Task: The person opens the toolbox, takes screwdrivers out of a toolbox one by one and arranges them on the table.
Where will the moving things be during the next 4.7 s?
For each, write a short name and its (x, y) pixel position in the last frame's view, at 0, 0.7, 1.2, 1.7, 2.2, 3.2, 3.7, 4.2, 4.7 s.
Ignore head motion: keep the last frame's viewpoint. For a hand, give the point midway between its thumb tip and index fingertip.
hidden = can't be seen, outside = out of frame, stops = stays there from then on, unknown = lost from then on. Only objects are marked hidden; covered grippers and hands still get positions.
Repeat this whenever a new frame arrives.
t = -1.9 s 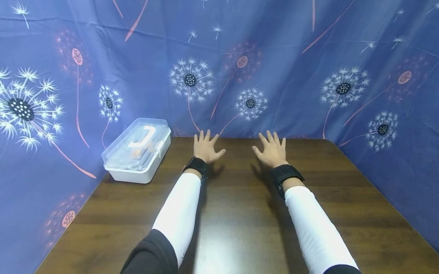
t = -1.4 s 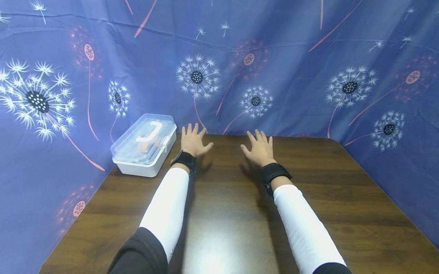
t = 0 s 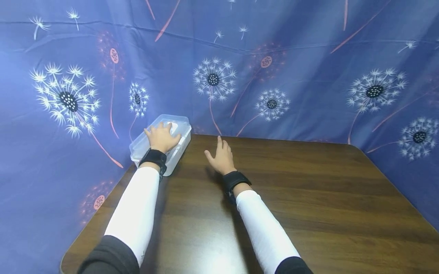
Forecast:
white toolbox with clear lid: (162, 145) (162, 145) (162, 143) (165, 144) (172, 147) (198, 159) (211, 165) (221, 172) (230, 177)
left hand: (178, 128) (155, 130) (155, 131) (156, 132) (164, 136) (191, 151) (205, 159) (217, 166) (225, 173)
right hand: (217, 143) (187, 141) (171, 136) (172, 138) (183, 142) (216, 157) (231, 164) (245, 173) (255, 179)

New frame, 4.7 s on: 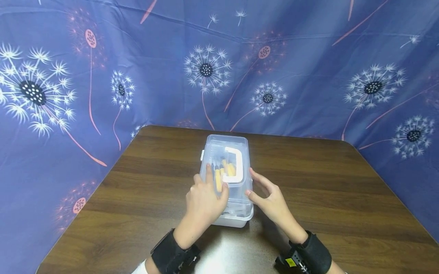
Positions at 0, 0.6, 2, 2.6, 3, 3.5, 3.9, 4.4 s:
right hand: (252, 182) (258, 177) (256, 174) (261, 174) (264, 179) (264, 184) (259, 187) (256, 187)

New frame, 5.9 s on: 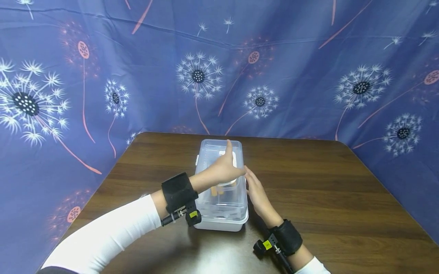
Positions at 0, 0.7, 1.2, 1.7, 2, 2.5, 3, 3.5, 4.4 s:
white toolbox with clear lid: (221, 186) (220, 186) (219, 186) (218, 185) (217, 184) (216, 184) (215, 183) (215, 183) (212, 184)
left hand: (240, 155) (225, 152) (220, 155) (214, 152) (207, 150) (201, 150) (194, 150) (187, 153) (175, 156)

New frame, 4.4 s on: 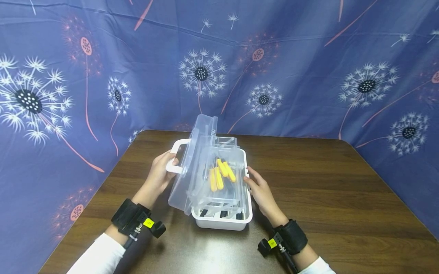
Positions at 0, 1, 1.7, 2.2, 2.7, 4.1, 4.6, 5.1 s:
white toolbox with clear lid: (215, 183) (207, 183) (202, 183) (200, 183) (199, 183) (197, 183) stops
left hand: (179, 155) (161, 166) (158, 175) unknown

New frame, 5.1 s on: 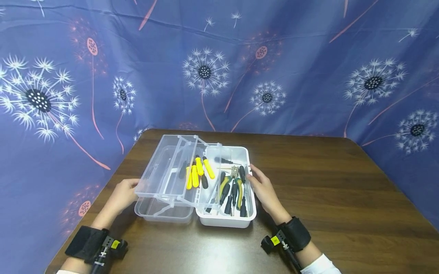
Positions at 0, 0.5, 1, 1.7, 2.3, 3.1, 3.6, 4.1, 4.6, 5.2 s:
yellow-handled screwdriver: (208, 167) (208, 167) (208, 167) (204, 170) (206, 165) (236, 167) (251, 170) (264, 175) (269, 183) (269, 189)
left hand: (148, 185) (151, 171) stops
right hand: (253, 171) (250, 166) (220, 166) (211, 168) (215, 166) (242, 164) (259, 170) (272, 175) (275, 184) (276, 189)

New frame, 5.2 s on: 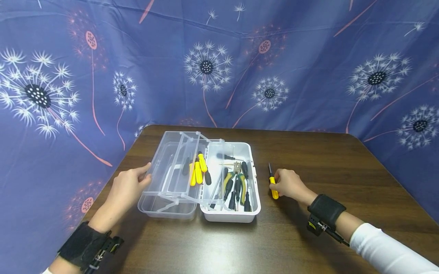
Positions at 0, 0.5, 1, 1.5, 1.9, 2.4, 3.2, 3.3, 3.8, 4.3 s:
right hand: (279, 185) (278, 186) (278, 187) (278, 184) (275, 174) (256, 164) (223, 158) (220, 158) (209, 166) (210, 175)

